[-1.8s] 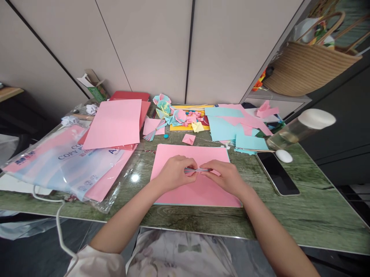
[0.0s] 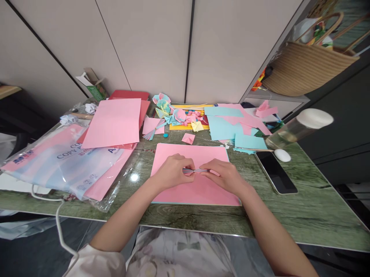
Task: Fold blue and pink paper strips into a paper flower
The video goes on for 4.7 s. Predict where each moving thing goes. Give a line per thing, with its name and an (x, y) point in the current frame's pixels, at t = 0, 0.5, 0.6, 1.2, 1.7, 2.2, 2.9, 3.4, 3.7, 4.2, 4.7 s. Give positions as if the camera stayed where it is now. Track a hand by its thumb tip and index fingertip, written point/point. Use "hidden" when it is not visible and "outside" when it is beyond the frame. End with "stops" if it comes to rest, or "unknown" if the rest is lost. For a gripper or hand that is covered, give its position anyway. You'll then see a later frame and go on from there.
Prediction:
bundle of folded blue and pink paper strips: (197, 171) (196, 170) (196, 171) (196, 170) (195, 174) (196, 158) (197, 163) stops
left hand: (191, 174)/(193, 171) (190, 174)/(194, 172) (191, 174)/(193, 172) (191, 173)/(194, 171) (198, 168)/(200, 178) (194, 161)/(194, 158) (198, 168)/(198, 160) (199, 168)/(199, 160) (198, 167)/(199, 161) (198, 168)/(199, 158) (194, 165)/(198, 161)
right hand: (205, 174)/(200, 170) (206, 174)/(201, 170) (206, 174)/(201, 170) (204, 173)/(200, 169) (205, 160)/(208, 168) (215, 154)/(207, 154) (205, 168)/(203, 161) (205, 168)/(205, 160) (206, 167)/(205, 161) (205, 165)/(203, 159) (206, 161)/(204, 160)

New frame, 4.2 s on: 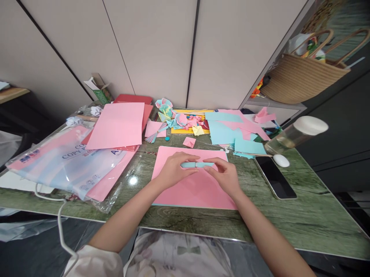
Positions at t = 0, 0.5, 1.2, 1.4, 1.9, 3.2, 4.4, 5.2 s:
left hand: (199, 170)/(200, 160) (196, 167)/(199, 163) (195, 169)/(198, 162) (195, 169)/(199, 163) (196, 170)/(199, 165) (201, 170)/(198, 167) (203, 172)/(201, 170) (201, 172)/(203, 165)
right hand: (206, 167)/(204, 162) (207, 164)/(205, 163) (203, 171)/(200, 166) (202, 171)/(198, 166) (203, 170)/(199, 167) (206, 170)/(203, 168) (208, 170)/(206, 169) (208, 172)/(207, 169)

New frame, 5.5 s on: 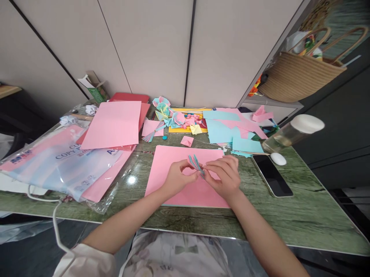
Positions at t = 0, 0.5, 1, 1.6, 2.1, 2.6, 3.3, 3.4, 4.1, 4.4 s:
bundle of folded blue and pink paper strips: (198, 167) (197, 165) (197, 165) (197, 166) (197, 166) (198, 174) (198, 178) (198, 177) (197, 169) (198, 169)
left hand: (199, 173)/(201, 167) (199, 171)/(201, 164) (198, 171)/(199, 165) (199, 171)/(198, 165) (198, 170)/(198, 165) (198, 175)/(200, 170) (198, 179)/(197, 177) (198, 179)/(196, 177) (198, 173)/(194, 171) (197, 173)/(195, 170)
right hand: (207, 170)/(205, 169) (205, 167)/(202, 165) (205, 167)/(203, 164) (204, 168)/(200, 164) (203, 168)/(199, 164) (202, 175)/(201, 175) (201, 179)/(200, 181) (201, 178)/(200, 180) (203, 172)/(201, 175) (204, 171)/(203, 174)

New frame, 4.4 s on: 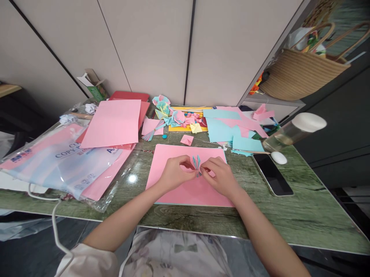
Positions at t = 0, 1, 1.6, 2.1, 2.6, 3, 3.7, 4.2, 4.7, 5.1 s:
right hand: (204, 170)/(202, 173) (205, 169)/(205, 175) (204, 171)/(201, 175) (206, 169)/(206, 176) (204, 170)/(206, 177) (204, 169)/(206, 176) (202, 171)/(202, 176) (202, 171)/(202, 176) (201, 171)/(201, 165) (203, 170)/(199, 165)

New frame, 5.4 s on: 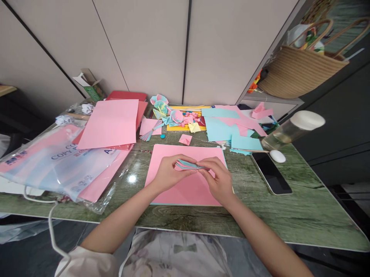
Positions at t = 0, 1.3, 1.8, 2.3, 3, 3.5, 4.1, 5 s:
right hand: (201, 171)/(197, 165) (200, 170)/(198, 165) (200, 171)/(199, 167) (202, 171)/(201, 169) (202, 172)/(201, 168) (203, 173)/(202, 172) (200, 170)/(199, 165) (201, 167)/(199, 166)

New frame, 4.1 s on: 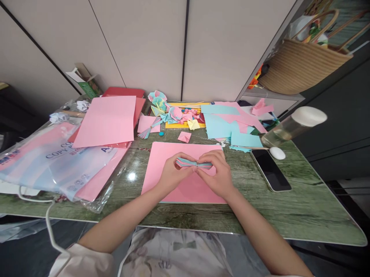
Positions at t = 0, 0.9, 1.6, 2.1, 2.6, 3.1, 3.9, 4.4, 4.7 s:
left hand: (196, 167)/(193, 161) (189, 170)/(195, 163) (187, 164)/(192, 158) (188, 170)/(199, 162) (192, 173)/(199, 166) (195, 166)/(192, 160) (195, 169)/(193, 161) (196, 169)/(193, 163) (196, 172)/(192, 166)
right hand: (199, 168)/(198, 163) (200, 165)/(198, 164) (203, 165)/(200, 165) (201, 167)/(200, 169) (201, 170)/(202, 173) (201, 167)/(198, 161) (201, 171)/(198, 167) (202, 171)/(198, 171) (200, 171)/(202, 175)

